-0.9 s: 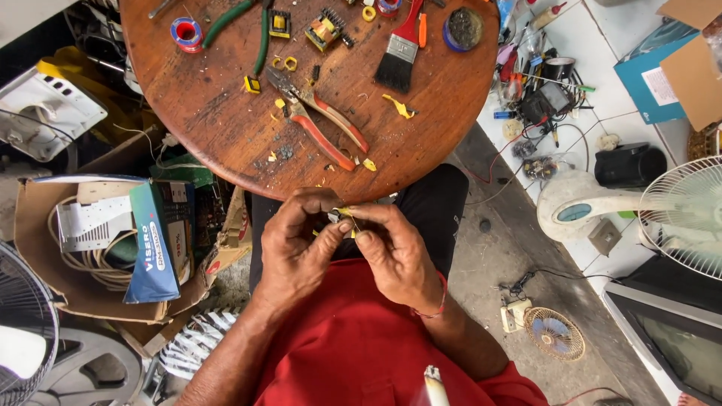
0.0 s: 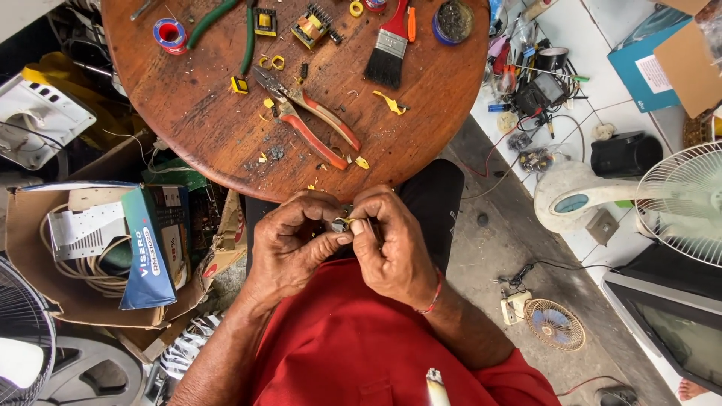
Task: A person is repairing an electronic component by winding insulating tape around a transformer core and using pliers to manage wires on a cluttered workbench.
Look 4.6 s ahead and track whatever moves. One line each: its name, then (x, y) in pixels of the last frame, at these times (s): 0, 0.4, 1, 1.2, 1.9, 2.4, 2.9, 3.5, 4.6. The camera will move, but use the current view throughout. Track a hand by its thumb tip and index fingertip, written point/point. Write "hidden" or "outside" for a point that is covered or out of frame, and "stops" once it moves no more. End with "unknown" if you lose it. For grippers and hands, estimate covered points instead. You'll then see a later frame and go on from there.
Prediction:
small transformer with yellow tape: (342, 223) (345, 225) (345, 214) (350, 217) (352, 211) (354, 207) (349, 211) (347, 212) (350, 217)
yellow-handled utility knife: hidden (384, 225) (385, 224) (398, 221) (402, 222) (396, 227) (391, 232) (392, 222) (379, 235)
left hand: (350, 234)/(334, 223) (351, 227)/(346, 220) (353, 214)/(350, 202) (355, 217)/(360, 205) (362, 216)/(361, 199) (358, 212)/(358, 186) (350, 206)/(354, 186) (349, 207)/(345, 181) (350, 223)/(336, 205)
right hand: (361, 218)/(355, 221) (368, 207)/(364, 215) (370, 206)/(365, 211) (381, 202)/(376, 206) (390, 198)/(383, 200) (400, 195)/(389, 199) (413, 197)/(398, 184) (361, 207)/(356, 196) (374, 206)/(372, 213)

